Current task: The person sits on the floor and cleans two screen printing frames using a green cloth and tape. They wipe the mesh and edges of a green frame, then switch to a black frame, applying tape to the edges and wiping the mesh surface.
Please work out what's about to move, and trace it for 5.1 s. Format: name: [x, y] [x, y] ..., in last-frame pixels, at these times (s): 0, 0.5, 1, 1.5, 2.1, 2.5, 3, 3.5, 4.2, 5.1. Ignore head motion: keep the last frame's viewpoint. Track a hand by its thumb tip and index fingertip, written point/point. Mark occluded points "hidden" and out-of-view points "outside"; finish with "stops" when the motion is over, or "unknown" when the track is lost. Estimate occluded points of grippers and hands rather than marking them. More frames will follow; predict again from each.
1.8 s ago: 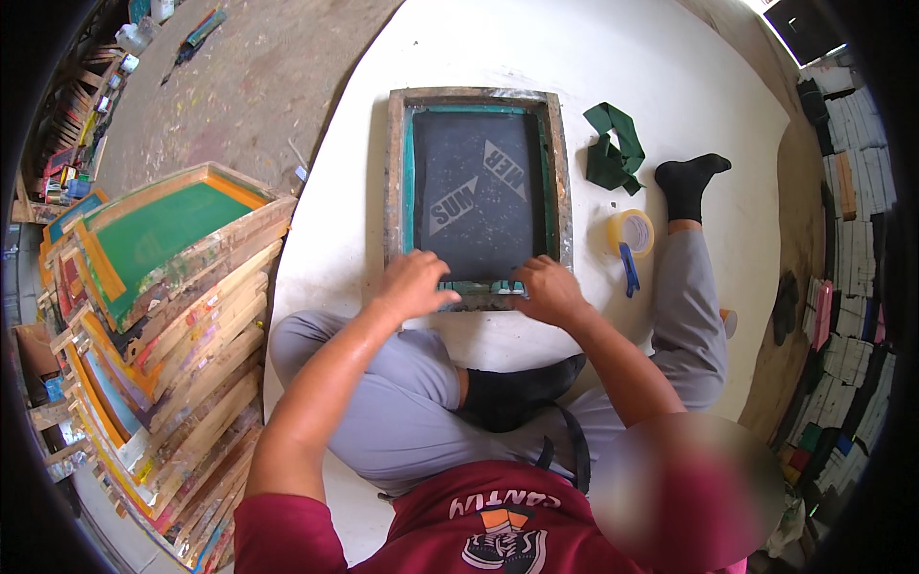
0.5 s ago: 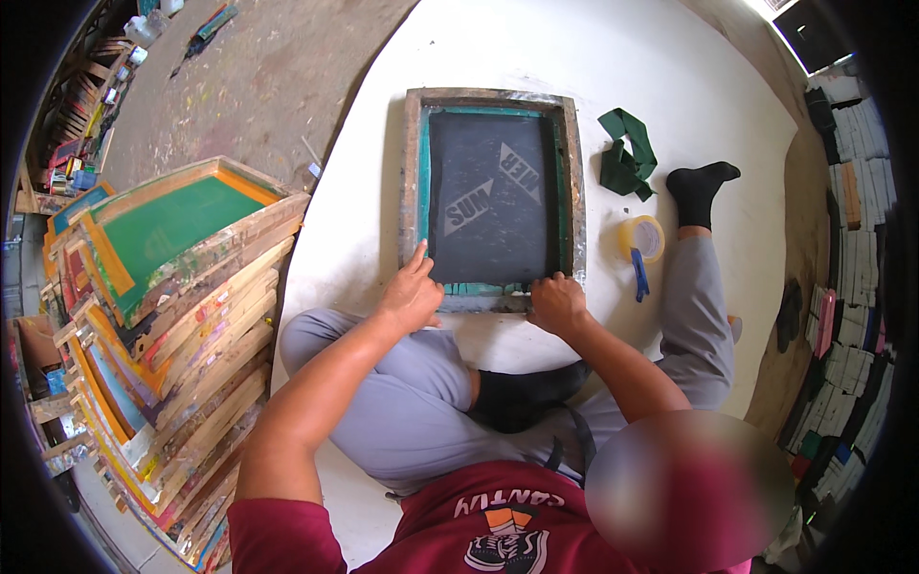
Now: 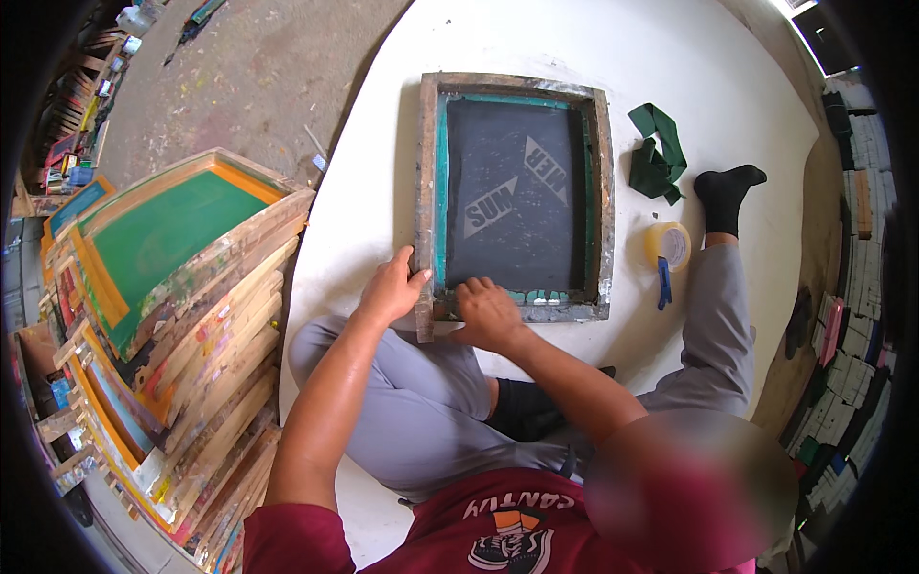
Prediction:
left hand: [426, 273]/[405, 247] [424, 270]/[405, 247] [424, 268]/[406, 246] [433, 288]/[435, 275] [430, 295]/[431, 292] [424, 296]/[427, 289] [421, 295]/[422, 286] [427, 324]/[425, 298] [430, 309]/[427, 270] [430, 311]/[428, 247]
right hand: [454, 334]/[464, 299] [488, 335]/[491, 293] [453, 336]/[452, 296] [470, 323]/[467, 296] [467, 324]/[454, 301] [464, 323]/[453, 302] [465, 322]/[450, 300] [466, 319]/[452, 297] [451, 325]/[447, 295] [434, 331]/[441, 287]

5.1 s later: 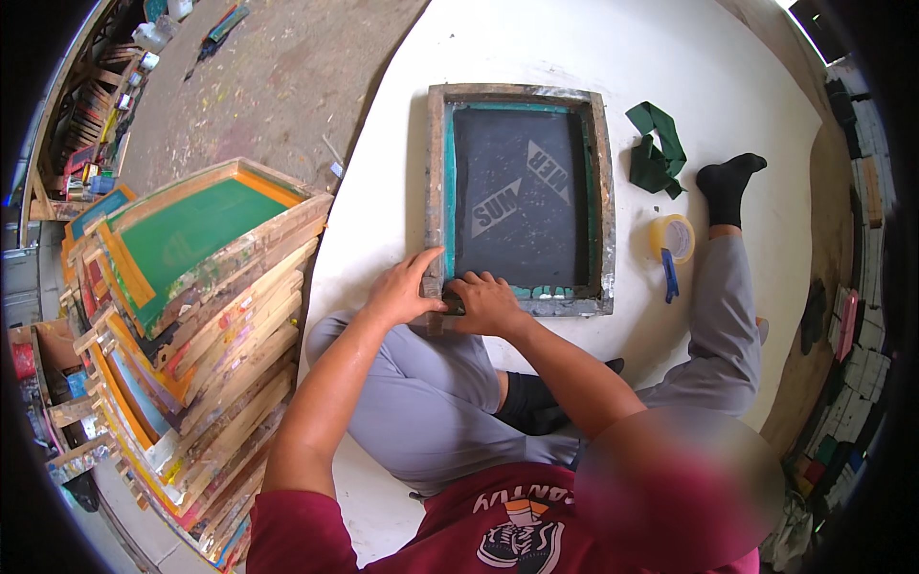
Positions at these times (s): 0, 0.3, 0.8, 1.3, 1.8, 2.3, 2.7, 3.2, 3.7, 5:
left hand: [442, 308]/[439, 247] [441, 309]/[438, 247] [441, 289]/[432, 240] [501, 226]/[502, 223] [463, 226]/[464, 227] [413, 196]/[419, 200] [385, 185]/[395, 184] [381, 188]/[377, 182] [386, 195]/[384, 194] [390, 190]/[401, 192]
right hand: [446, 327]/[453, 286] [457, 329]/[456, 294] [564, 235]/[558, 219] [571, 215]/[539, 196] [491, 237]/[489, 198] [435, 197]/[438, 172] [418, 185]/[422, 153] [391, 194]/[402, 150] [390, 208]/[400, 161] [401, 192]/[401, 188]

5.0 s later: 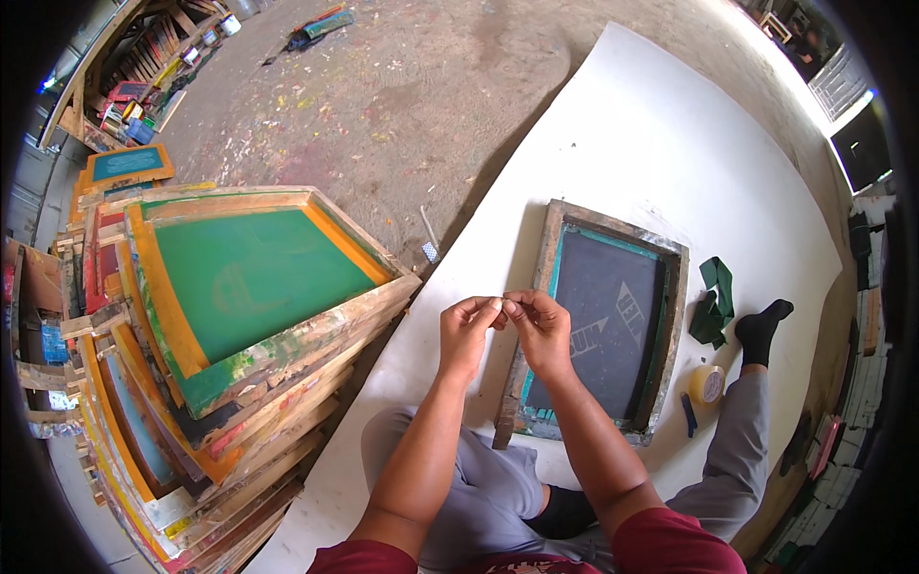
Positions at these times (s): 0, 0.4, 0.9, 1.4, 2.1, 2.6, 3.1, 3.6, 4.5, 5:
green cloth: [712, 304] [712, 304] [712, 304] [712, 304] [712, 304] [712, 304] [684, 317] [602, 377] [583, 376] [622, 381]
left hand: [497, 300]/[505, 303] [492, 294]/[503, 302] [455, 278]/[484, 290] [447, 277]/[466, 284] [485, 288]/[481, 300] [508, 306]/[498, 322] [509, 325]/[495, 305] [518, 328]/[503, 307] stops
right hand: [507, 305]/[506, 299] [509, 301]/[509, 297] [485, 286]/[485, 286] [478, 260]/[487, 268] [494, 285]/[502, 263] [658, 299]/[677, 289] [673, 347]/[674, 339] [545, 430]/[547, 413] [524, 433]/[540, 402] [568, 436]/[586, 419]

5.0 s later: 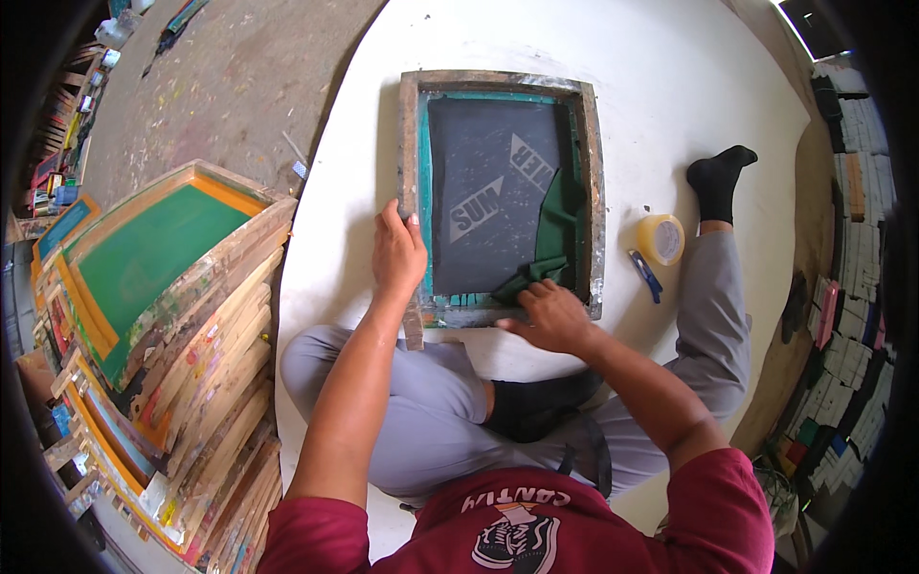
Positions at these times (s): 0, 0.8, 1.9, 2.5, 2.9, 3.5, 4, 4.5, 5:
green cloth: [549, 251] [489, 252] [495, 250] [556, 244] [559, 241] [525, 253] [520, 199] [546, 227] [546, 227]
left hand: [412, 218]/[393, 201] [412, 219]/[394, 202] [409, 216]/[392, 200] [407, 216]/[390, 201] [409, 216]/[393, 201] [409, 216]/[392, 201] [388, 210]/[380, 215] [459, 224]/[448, 221] [540, 241]/[529, 229]
right hand: [502, 326]/[525, 303] [421, 340]/[431, 311] [421, 338]/[436, 307] [519, 302]/[544, 307] [518, 299]/[542, 308] [440, 303]/[471, 312] [530, 211]/[532, 193] [631, 215]/[652, 207] [638, 217]/[643, 217]

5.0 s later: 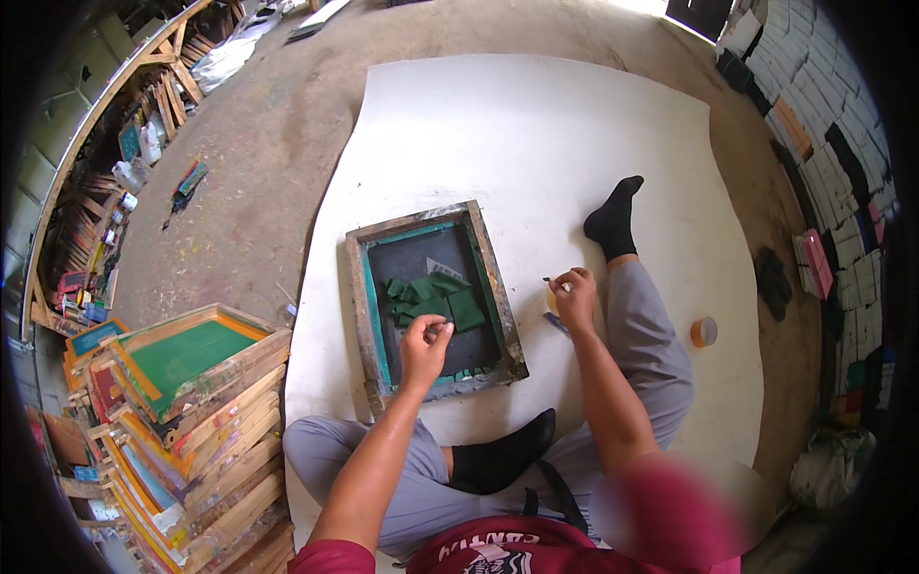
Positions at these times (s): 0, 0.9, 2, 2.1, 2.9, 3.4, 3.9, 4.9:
roll of clear yellowish tape: [559, 297] [495, 341] [470, 338] [465, 336] [509, 340] [547, 349] stops
left hand: [453, 325]/[444, 319] [484, 324]/[478, 286] [435, 311]/[416, 285] [428, 314]/[407, 290] [396, 343]/[375, 332] [394, 375]/[380, 366] [393, 383]/[380, 375] [390, 385]/[375, 379]
right hand: [551, 285]/[556, 283] [481, 311]/[490, 311] [463, 347]/[477, 311] [465, 348]/[473, 310] [510, 357]/[508, 326] [544, 369]/[545, 336] [551, 367]/[547, 341] [542, 366]/[534, 348]

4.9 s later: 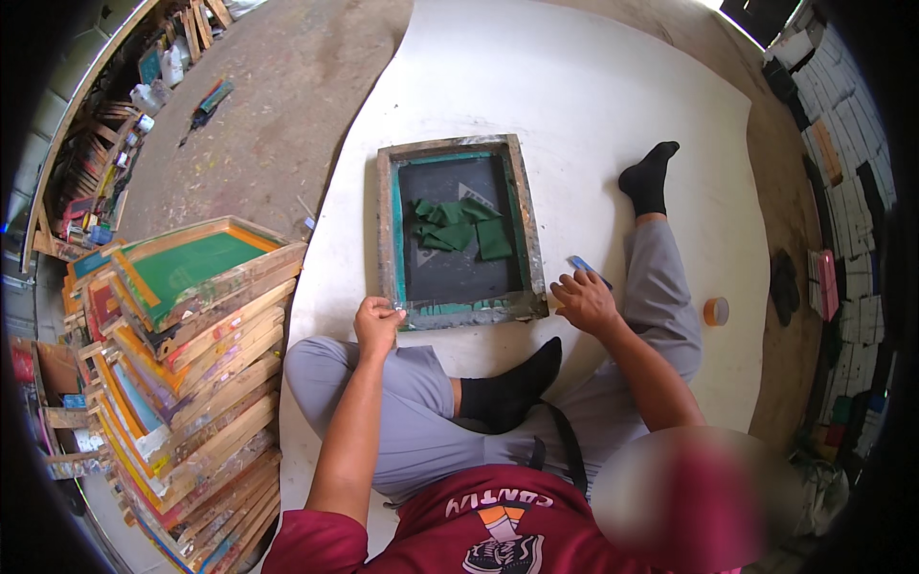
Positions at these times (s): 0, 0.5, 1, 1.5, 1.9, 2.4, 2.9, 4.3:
roll of clear yellowish tape: [574, 297] [579, 294] [572, 294] [572, 294] [572, 294] [572, 294] [572, 294] [588, 254]
blue utility knife: [586, 270] [586, 270] [593, 277] [591, 261] [545, 301] [542, 301] [546, 312] [601, 251]
right hand: [559, 312]/[554, 292] [553, 320]/[541, 295] [594, 260]/[600, 258] [586, 275]/[588, 254] [548, 319]/[546, 296] [547, 315]/[545, 293] [551, 334]/[548, 312] [593, 263]/[604, 254]

